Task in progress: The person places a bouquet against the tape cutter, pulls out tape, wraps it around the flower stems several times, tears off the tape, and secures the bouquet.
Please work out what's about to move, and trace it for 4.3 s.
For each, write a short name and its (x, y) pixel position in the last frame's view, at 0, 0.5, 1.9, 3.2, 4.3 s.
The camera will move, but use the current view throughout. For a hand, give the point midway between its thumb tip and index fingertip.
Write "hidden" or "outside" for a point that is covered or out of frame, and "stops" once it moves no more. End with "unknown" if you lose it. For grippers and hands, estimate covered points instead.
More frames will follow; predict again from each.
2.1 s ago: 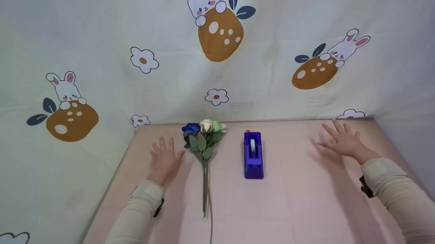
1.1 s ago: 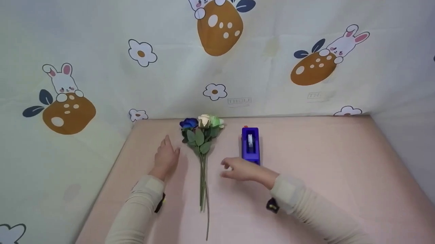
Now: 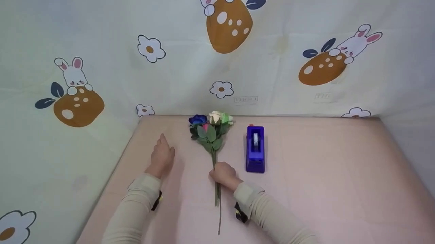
bouquet of artificial roses: (213, 143) (214, 140) (214, 191) (220, 196) (220, 196)
left hand: (164, 143) (159, 142) (153, 137) (244, 156) (246, 160)
right hand: (213, 176) (217, 173) (254, 192) (256, 169) (256, 156)

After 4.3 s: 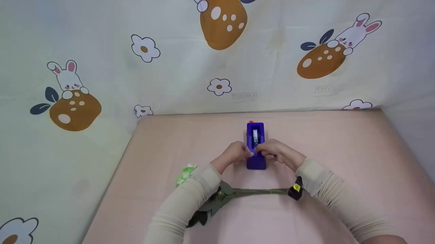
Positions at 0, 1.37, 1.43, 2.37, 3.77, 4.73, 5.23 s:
bouquet of artificial roses: (222, 195) (222, 195) (222, 195) (222, 195) (221, 194) (217, 198) (212, 185)
strip of clear tape: (256, 146) (265, 175) (266, 175) hidden (265, 175) hidden hidden
left hand: (247, 157) (247, 158) (247, 158) (247, 158) (246, 158) (198, 142) (197, 158)
right hand: (257, 153) (271, 198) (272, 199) unknown

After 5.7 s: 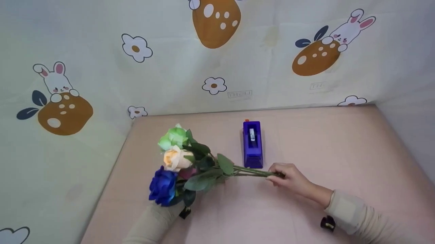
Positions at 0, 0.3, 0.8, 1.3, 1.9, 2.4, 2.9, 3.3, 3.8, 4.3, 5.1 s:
left hand: (226, 170) (250, 173) (251, 189) (252, 191) (250, 192) (251, 191) (257, 204) (245, 185) (246, 187) (245, 182) (246, 181)
right hand: (265, 181) (262, 180) (262, 189) (262, 192) (260, 190) (260, 192) (262, 192) (261, 190) (259, 187) (260, 190) (261, 187)

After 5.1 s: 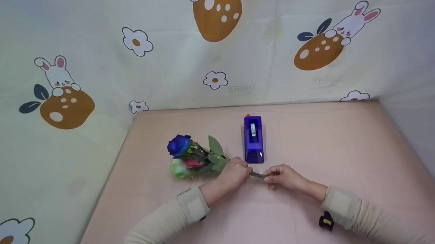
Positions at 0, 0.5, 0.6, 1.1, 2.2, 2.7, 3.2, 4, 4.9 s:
left hand: (247, 176) (245, 169) (246, 169) (245, 173) (249, 165) (246, 163) (247, 161) (246, 159) (244, 154)
right hand: (261, 181) (259, 179) (259, 179) (260, 175) (260, 173) (260, 170) (260, 167) (259, 163) (257, 159)

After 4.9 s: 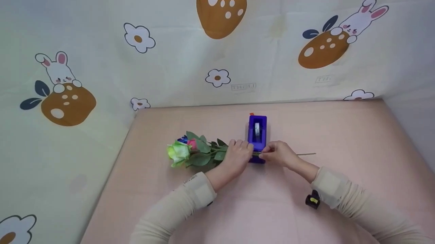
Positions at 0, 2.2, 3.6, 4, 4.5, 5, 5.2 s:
bouquet of artificial roses: (209, 153) (204, 165) (230, 155) (251, 144) (246, 117) (232, 114) (231, 113)
left hand: (246, 152) (253, 148) (190, 121) (177, 139) (238, 146) (265, 136) (262, 135)
right hand: (259, 158) (254, 173) (281, 168) (307, 165) (301, 152) (277, 150) (274, 148)

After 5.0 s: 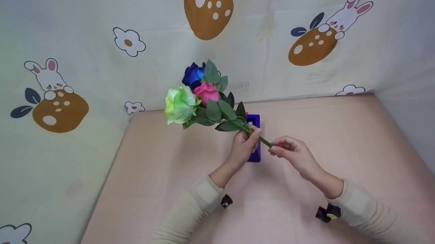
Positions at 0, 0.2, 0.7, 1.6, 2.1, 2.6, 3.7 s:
bouquet of artificial roses: (224, 114) (224, 113) (224, 116) (232, 120) (247, 119) (244, 122) (208, 139)
left hand: (257, 134) (254, 134) (252, 139) (251, 150) (251, 151) (247, 155) (208, 162)
right hand: (270, 148) (268, 146) (261, 150) (250, 166) (248, 165) (250, 167) (338, 120)

